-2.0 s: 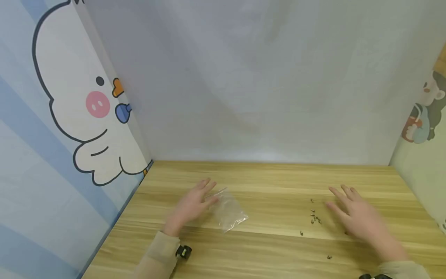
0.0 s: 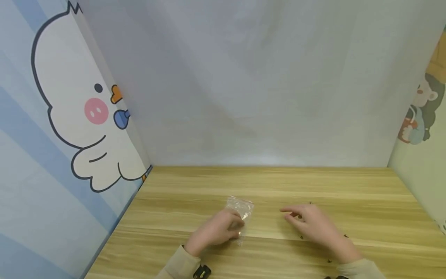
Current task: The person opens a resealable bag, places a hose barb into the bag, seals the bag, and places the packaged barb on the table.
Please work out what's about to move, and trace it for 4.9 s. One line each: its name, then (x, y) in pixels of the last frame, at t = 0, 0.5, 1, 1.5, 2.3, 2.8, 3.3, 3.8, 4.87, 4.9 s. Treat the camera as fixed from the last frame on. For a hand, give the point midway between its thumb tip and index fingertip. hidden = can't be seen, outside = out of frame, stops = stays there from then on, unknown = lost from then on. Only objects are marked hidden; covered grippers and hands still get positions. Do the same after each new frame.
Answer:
small clear resealable bag: (239, 217) (246, 222) (251, 226) (250, 227) (255, 228) (256, 229) stops
left hand: (238, 225) (239, 229) (243, 226) (238, 224) (251, 220) stops
right hand: (276, 208) (260, 213) (261, 218) (262, 220) (260, 221) (261, 221) (256, 226) stops

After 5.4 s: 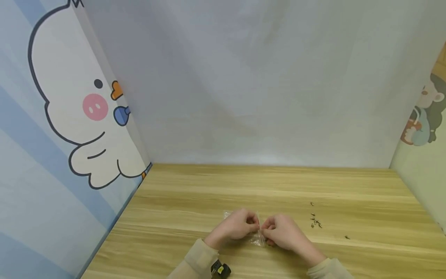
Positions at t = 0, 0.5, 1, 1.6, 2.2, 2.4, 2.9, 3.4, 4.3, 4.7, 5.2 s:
left hand: (254, 223) (254, 224) (253, 224) (252, 224) (252, 223) (243, 225) (247, 228) (248, 229) (247, 228) (248, 228) (250, 224)
right hand: (257, 227) (257, 228) (258, 228) (259, 224) (257, 221) (258, 221) (256, 221) (252, 221) stops

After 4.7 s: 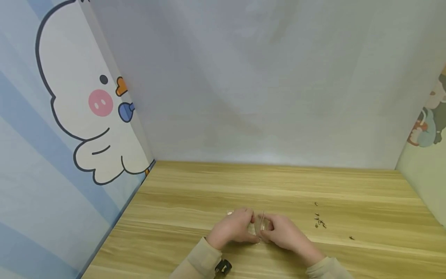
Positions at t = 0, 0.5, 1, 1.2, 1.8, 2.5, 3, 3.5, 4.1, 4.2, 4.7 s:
right hand: (254, 220) (253, 220) (253, 222) (256, 228) (251, 227) (251, 223) (250, 223) (250, 224) (255, 223) (256, 223) (271, 221)

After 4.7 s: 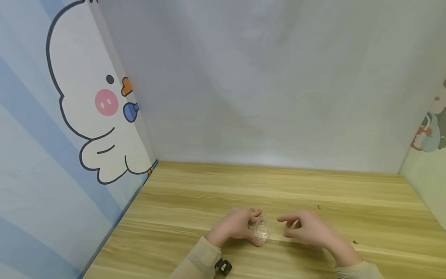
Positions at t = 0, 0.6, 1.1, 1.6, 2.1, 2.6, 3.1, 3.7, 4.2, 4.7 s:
tiny dark hose barb: (355, 242) (355, 242) (355, 242) (354, 242) (354, 242) (347, 240) (316, 236) (283, 235) (266, 229) hidden
right hand: (274, 223) (335, 229) (344, 235) (345, 236) (345, 236) (338, 233) (307, 232) (275, 230) (261, 226) unknown

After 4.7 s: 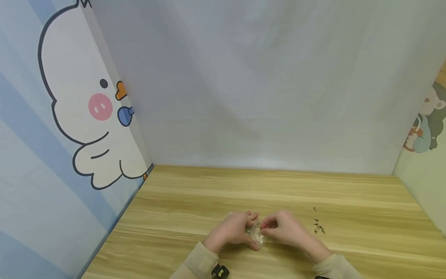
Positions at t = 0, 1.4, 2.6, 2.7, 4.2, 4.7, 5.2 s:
tiny dark hose barb: (334, 265) (334, 265) (334, 265) (334, 265) (332, 268) (332, 266) (317, 255)

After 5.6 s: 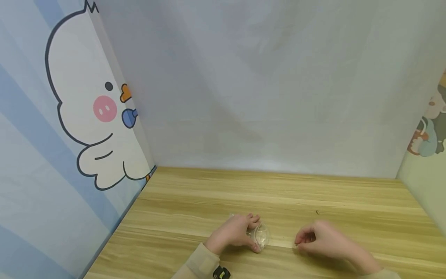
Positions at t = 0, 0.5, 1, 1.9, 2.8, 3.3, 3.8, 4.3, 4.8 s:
tiny dark hose barb: (296, 246) (277, 240) (263, 234) (261, 232) hidden hidden hidden hidden hidden
right hand: (290, 241) (270, 236) (258, 230) (256, 229) (265, 227) (287, 222) (300, 226) (300, 239) (297, 238)

